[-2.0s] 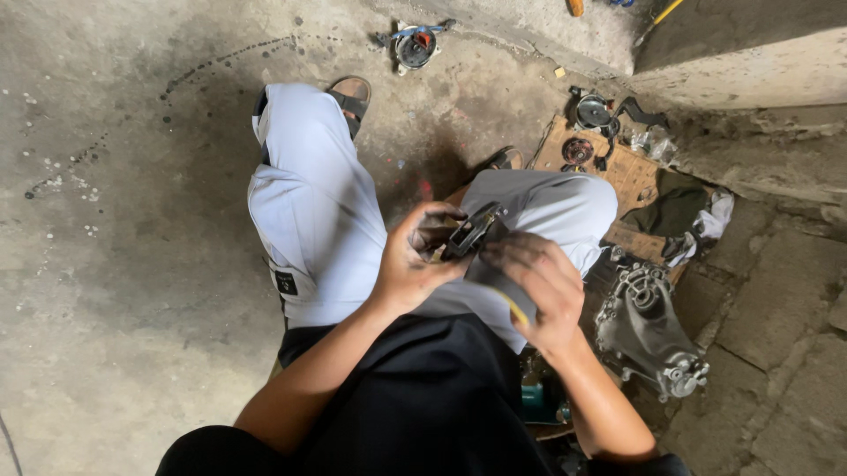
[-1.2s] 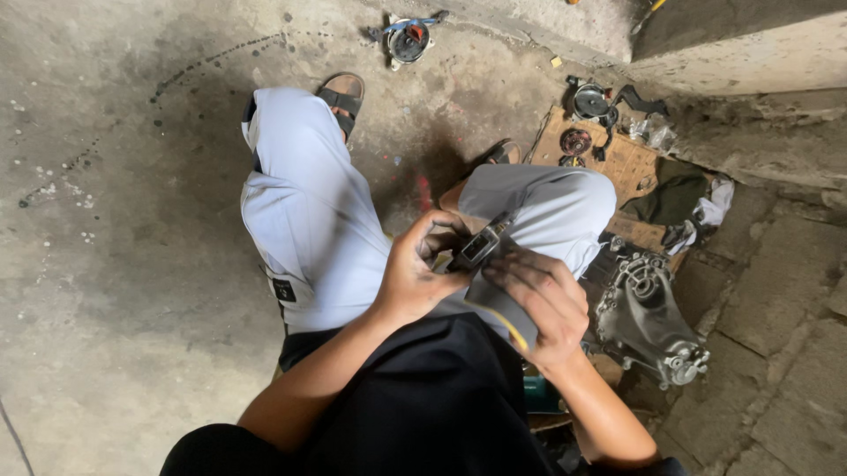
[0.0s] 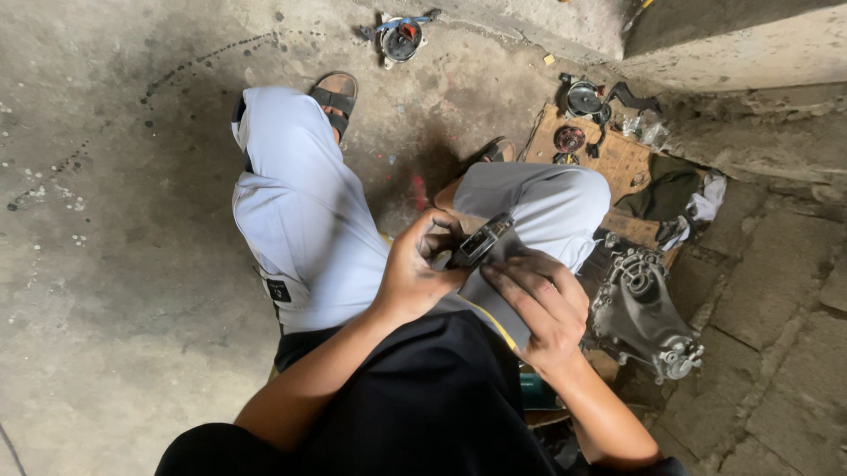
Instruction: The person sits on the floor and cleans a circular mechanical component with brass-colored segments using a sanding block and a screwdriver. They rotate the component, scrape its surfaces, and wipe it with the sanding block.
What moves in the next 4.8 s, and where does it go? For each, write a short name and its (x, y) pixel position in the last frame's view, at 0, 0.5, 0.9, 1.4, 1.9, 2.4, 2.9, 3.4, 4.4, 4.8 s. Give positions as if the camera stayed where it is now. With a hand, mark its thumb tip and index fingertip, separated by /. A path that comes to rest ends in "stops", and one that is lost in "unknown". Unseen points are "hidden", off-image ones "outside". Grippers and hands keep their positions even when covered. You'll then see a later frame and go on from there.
folded gray and yellow sandpaper: (503, 297) (507, 280) (520, 281) (514, 294) (533, 305) (516, 302) (523, 296) (517, 304) stops
left hand: (469, 273)/(461, 234) (474, 274)/(462, 234) (484, 272)/(466, 237) (473, 279)/(460, 240) (474, 286)/(465, 237) (469, 288)/(462, 246) (476, 289)/(463, 248) (471, 286)/(460, 248) (470, 288)/(458, 248) (477, 283)/(460, 246)
right hand: (476, 299)/(496, 259) (497, 297)/(505, 261) (516, 276)/(512, 259) (500, 301)/(501, 259) (505, 313)/(509, 278) (500, 306)/(496, 271) (490, 317)/(498, 279) (491, 315)/(500, 277) (489, 302)/(498, 268) (481, 312)/(493, 276)

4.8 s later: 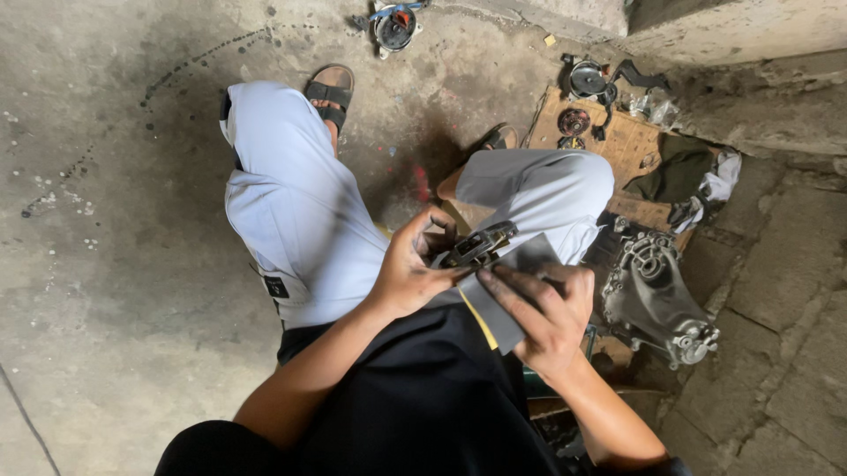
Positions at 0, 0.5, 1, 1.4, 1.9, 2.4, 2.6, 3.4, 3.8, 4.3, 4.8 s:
dark circular mechanical component: (475, 246) (478, 251) (470, 250) (464, 247) (463, 248) (463, 246) (459, 243) (455, 240) (462, 243) (465, 250) (466, 251)
folded gray and yellow sandpaper: (512, 292) (512, 292) (503, 291) (541, 269) (524, 276) (522, 276) (528, 272) (528, 265) (512, 313) (473, 332) (478, 318)
left hand: (475, 273)/(457, 237) (464, 282)/(455, 240) (459, 278)/(444, 243) (467, 272)/(445, 238) (468, 273)/(447, 240) (468, 273)/(445, 240) (464, 269)/(441, 237) (461, 266)/(437, 233) (466, 269)/(443, 238) (463, 274)/(444, 244) (452, 276)/(442, 244)
right hand: (479, 302)/(490, 266) (484, 299)/(491, 263) (481, 302)/(484, 269) (529, 266)/(534, 258) (524, 273)/(524, 259) (524, 273)/(537, 238) (527, 269)/(539, 236) (537, 272)/(527, 249) (496, 325)/(509, 293) (476, 303)/(484, 276) (475, 302)/(484, 274)

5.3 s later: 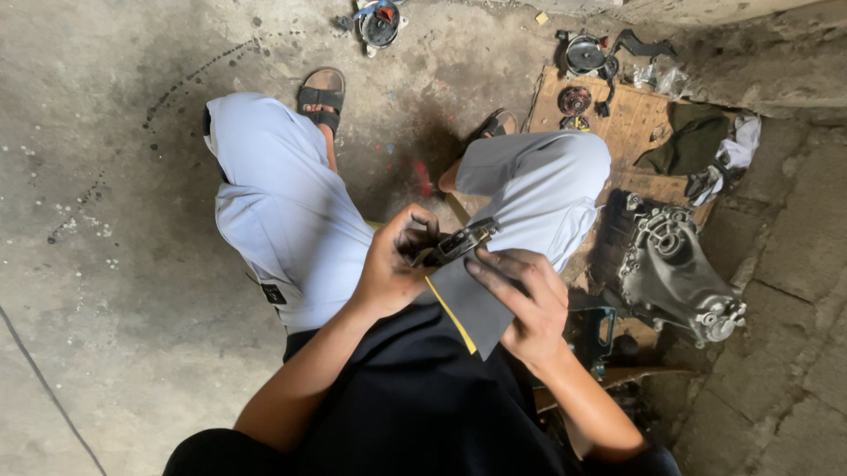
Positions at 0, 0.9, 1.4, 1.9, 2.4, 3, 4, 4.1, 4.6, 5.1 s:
folded gray and yellow sandpaper: (475, 301) (471, 306) (477, 301) (481, 307) (478, 322) (555, 252) (479, 302) (474, 313) (482, 299) (475, 313)
right hand: (473, 289)/(475, 259) (480, 285)/(479, 261) (478, 288)/(479, 262) (479, 290)/(481, 267) (474, 304)/(480, 277) (528, 264)/(527, 263) (472, 289)/(476, 267) stops

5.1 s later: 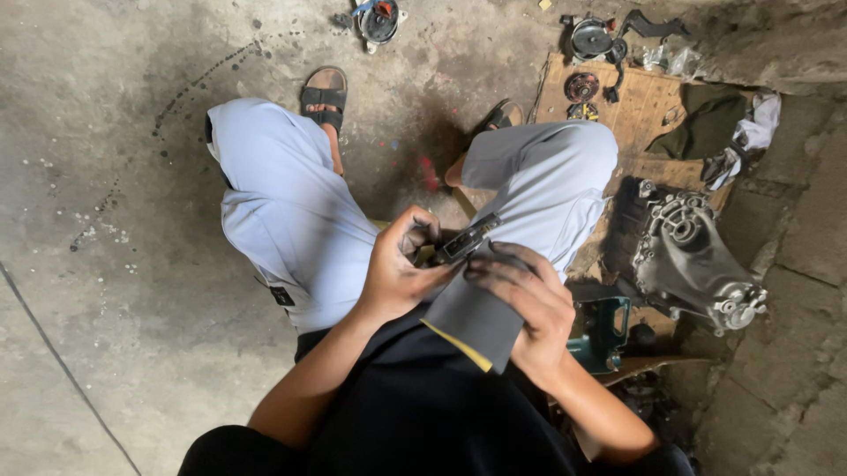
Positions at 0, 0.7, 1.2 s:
folded gray and yellow sandpaper: (479, 311) (488, 289) (607, 236)
right hand: (474, 288)/(479, 267) (478, 279)/(483, 260) (579, 243)/(576, 235)

